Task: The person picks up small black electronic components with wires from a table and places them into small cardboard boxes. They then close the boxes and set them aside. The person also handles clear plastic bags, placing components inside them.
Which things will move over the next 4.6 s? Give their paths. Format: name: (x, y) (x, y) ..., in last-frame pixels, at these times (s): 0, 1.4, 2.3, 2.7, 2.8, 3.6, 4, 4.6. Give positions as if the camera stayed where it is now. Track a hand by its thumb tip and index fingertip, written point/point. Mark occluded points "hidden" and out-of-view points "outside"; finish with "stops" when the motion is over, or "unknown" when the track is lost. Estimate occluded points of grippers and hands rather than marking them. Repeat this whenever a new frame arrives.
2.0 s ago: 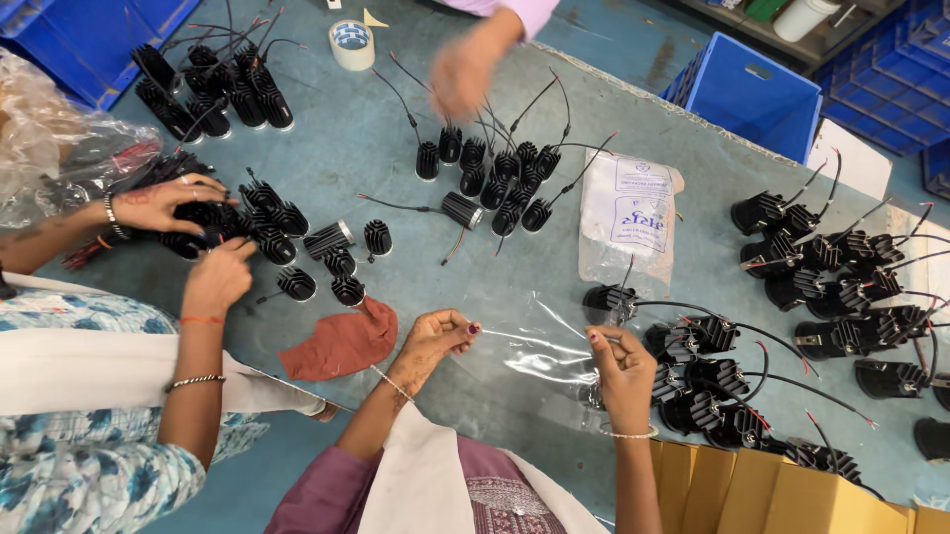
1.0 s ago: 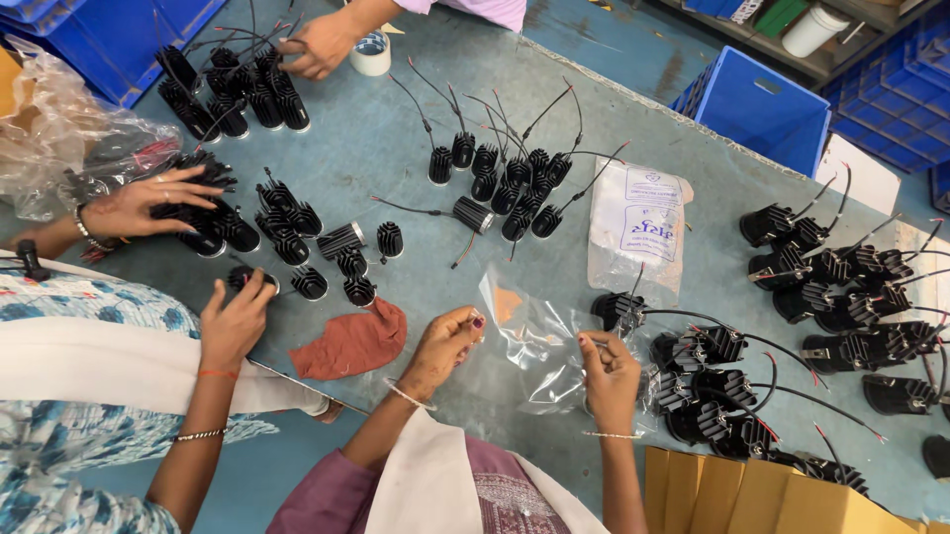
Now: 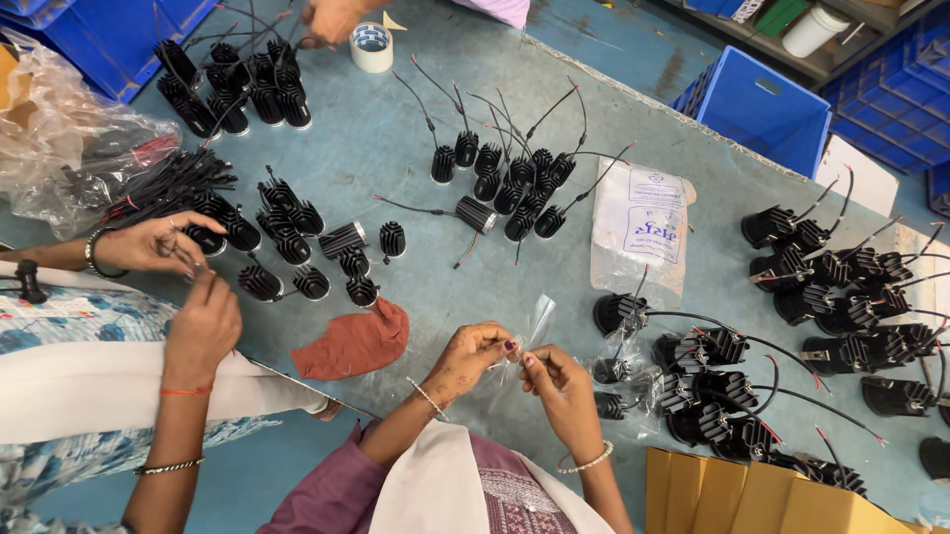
clear plastic bag: (525, 344) (502, 341) (432, 270) (482, 313) (486, 323) (500, 362) (545, 413) (585, 385)
black finned component with wire: (520, 227) (520, 227) (516, 224) (529, 332) (518, 351) (503, 363) (544, 418) (585, 386)
left hand: (513, 344)/(515, 351) (495, 343)/(482, 341) (416, 274)/(424, 267) (470, 300)/(470, 291) (488, 313)/(494, 301) (511, 381)/(524, 362) (538, 377)/(544, 380) (563, 359)/(572, 352)
right hand: (529, 361)/(521, 365) (522, 344)/(525, 348) (502, 219)/(525, 215) (532, 348)/(519, 309) (517, 371)/(513, 326) (509, 389)/(532, 346) (542, 413)/(570, 379) (607, 377)/(604, 369)

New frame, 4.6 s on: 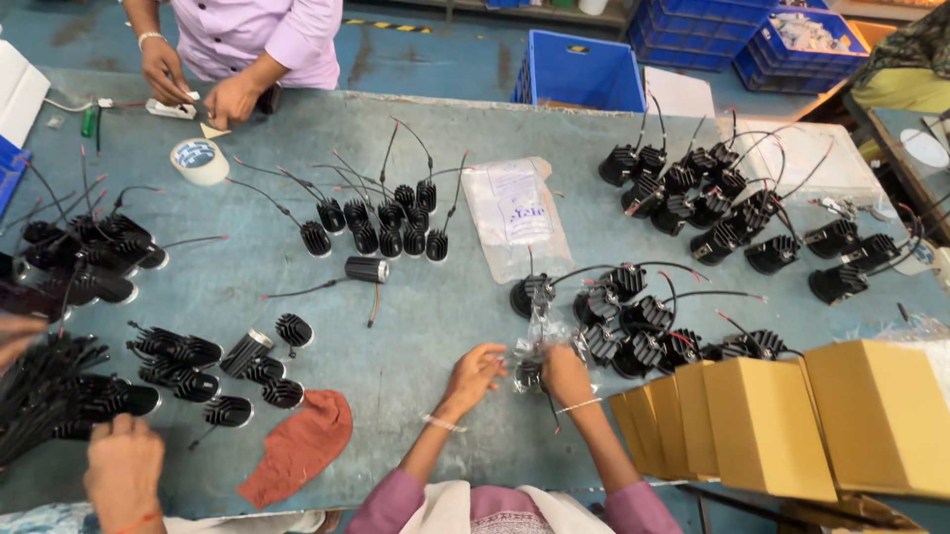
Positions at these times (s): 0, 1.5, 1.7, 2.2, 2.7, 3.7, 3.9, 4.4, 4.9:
clear plastic bag: (530, 371) (554, 379) stops
black finned component with wire: (530, 372) (555, 379) stops
clear plastic bag: hidden hidden hidden (503, 323) (471, 370) (622, 334) (571, 340) (485, 340) (429, 394)
left hand: (500, 358)/(506, 348) (401, 341)/(410, 339) (408, 343)/(416, 338) (441, 348)/(464, 341) (423, 364)/(432, 361) (457, 335)/(430, 318) (474, 341)/(473, 330) (443, 376)/(450, 371) (380, 398)/(383, 408)
right hand: (545, 354)/(541, 348) (527, 250)/(521, 237) (541, 258)/(542, 259) (555, 287)/(545, 301) (528, 332)/(543, 366) (662, 326)/(650, 350) (605, 326)/(596, 353) (547, 327)/(545, 357) (483, 354)/(484, 383)

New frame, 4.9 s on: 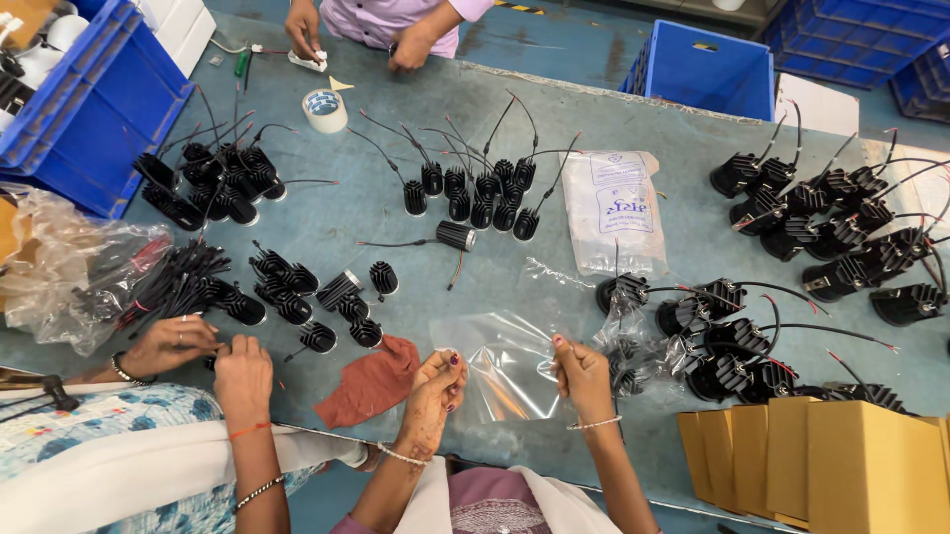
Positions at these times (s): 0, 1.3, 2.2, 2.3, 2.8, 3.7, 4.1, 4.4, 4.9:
clear plastic bag: (502, 365) (488, 351) (475, 355) (484, 357) (488, 366) (489, 348) (495, 359) (496, 362) (479, 354)
left hand: (457, 357)/(457, 367) (469, 345)/(466, 363) (490, 363)/(489, 374) (498, 368)/(501, 378) (504, 367)/(499, 382) (491, 362)/(483, 376) (506, 384)/(484, 384) (494, 376)/(490, 379) (485, 366)/(487, 363)
right hand: (560, 338)/(556, 368) (524, 358)/(536, 343) (510, 377)/(503, 368) (512, 376)/(502, 371) (505, 372)/(502, 374) (503, 366)/(497, 373) (501, 369)/(503, 377) (505, 356)/(513, 368) (496, 356)/(498, 366)

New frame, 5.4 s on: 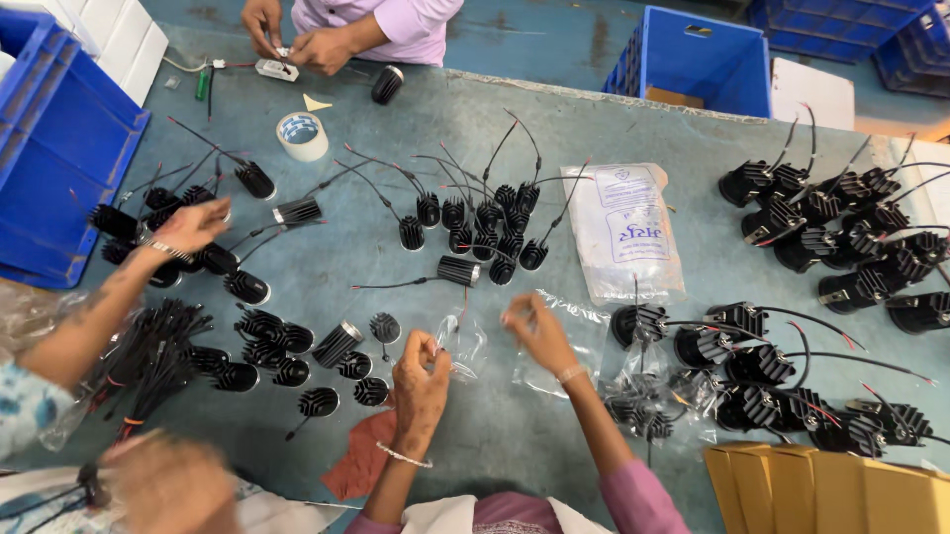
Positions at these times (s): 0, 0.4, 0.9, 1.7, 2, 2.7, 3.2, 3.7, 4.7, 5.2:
clear plastic bag: (459, 347) (452, 341) (479, 369) (527, 447) (548, 483) (675, 468) (692, 455) stops
black finned component with wire: (502, 270) (503, 271) (527, 399) (531, 448) (547, 484) (676, 467) (691, 455) stops
clear plastic bag: (561, 346) (561, 346) (561, 346) (561, 346) (561, 346) (561, 346) (529, 368) (561, 468) (558, 500) (602, 435)
left hand: (445, 350)/(437, 351) (439, 331)/(434, 323) (493, 379)/(500, 358) (536, 461)/(554, 450) (540, 447)/(550, 453) (550, 396)/(555, 370) (511, 369)/(512, 372) (527, 465)/(522, 427) (497, 451)/(490, 457) (566, 417)/(553, 406)
right hand: (504, 317)/(514, 305) (487, 265)/(512, 252) (523, 427)/(540, 388) (529, 473)/(531, 437) (560, 518)/(574, 466) (688, 483)/(677, 464) (698, 470)/(716, 436) (583, 459)/(572, 450) (591, 462)/(588, 458) (647, 432)/(641, 431)

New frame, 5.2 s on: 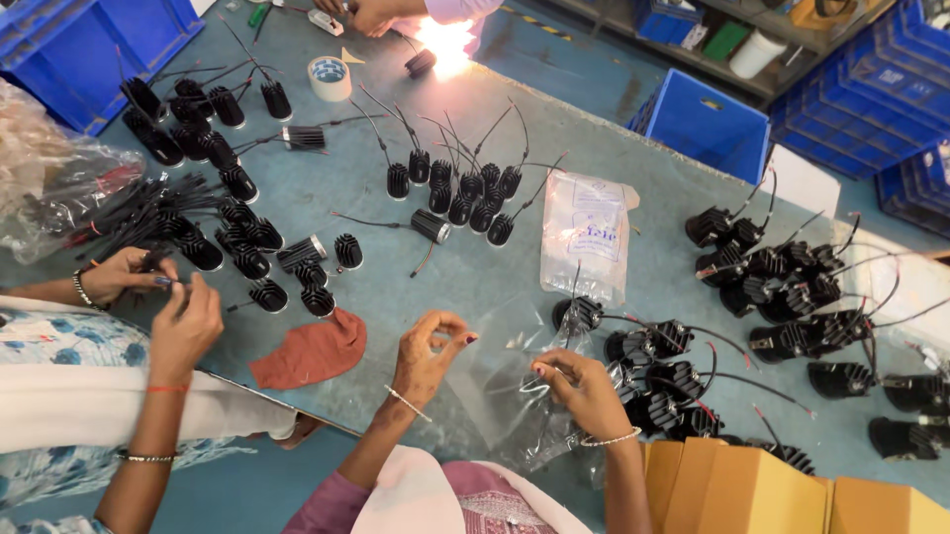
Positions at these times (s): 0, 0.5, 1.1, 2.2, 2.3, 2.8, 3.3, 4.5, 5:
clear plastic bag: (502, 371) (463, 410) (423, 411) (437, 407) (434, 407) (433, 330) (393, 249) (445, 315) (471, 357)
black finned component with wire: (420, 64) (420, 64) (420, 64) (420, 64) (420, 64) (420, 64) (486, 245) (439, 322) (470, 359)
left hand: (471, 337)/(463, 327) (431, 352)/(431, 352) (384, 354)/(382, 364) (441, 399)/(420, 391) (431, 403)/(415, 395) (413, 327)/(395, 338) (373, 252)/(374, 243) (447, 351)/(468, 327) (465, 340)/(476, 337)
right hand: (537, 370)/(534, 372) (497, 390)/(497, 389) (449, 378)/(447, 380) (431, 383)/(434, 387) (436, 390)/(440, 395) (444, 320)/(451, 322) (474, 239)/(500, 221) (448, 351)/(460, 312) (466, 358)/(472, 359)

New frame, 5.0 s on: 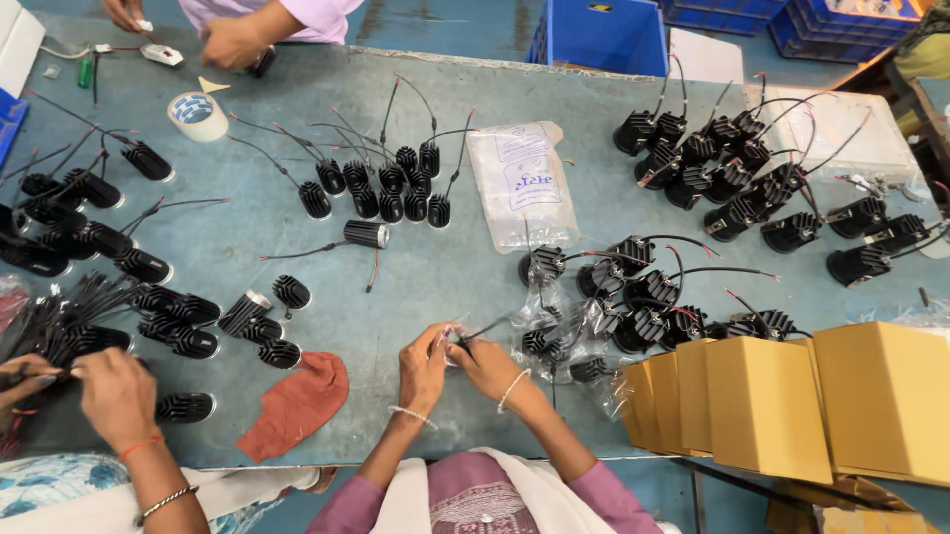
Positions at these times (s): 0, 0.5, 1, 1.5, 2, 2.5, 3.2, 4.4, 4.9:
clear plastic bag: (457, 347) (499, 311) (530, 313) (530, 311) (524, 307) (524, 307) hidden hidden hidden
black finned component with wire: (457, 349) (500, 316) (526, 314) (524, 312) (520, 310) (520, 310) hidden hidden hidden
clear plastic bag: hidden hidden hidden hidden hidden (518, 239) (555, 306) (552, 320) (571, 323)
left hand: (444, 334)/(454, 326) (481, 296)/(488, 290) (521, 298)/(523, 274) (516, 310)/(514, 306) (508, 315)/(496, 285) (499, 295)/(490, 276) (515, 315)/(516, 269) (480, 341)/(501, 340) (511, 341)/(517, 341)
right hand: (452, 349)/(459, 348) (507, 326)/(511, 303) (525, 318)/(516, 305) (550, 256)/(542, 246) (510, 244)/(519, 214) (497, 240)/(508, 239) (574, 282)/(582, 297) (620, 254)/(610, 279) (650, 281)/(636, 306)

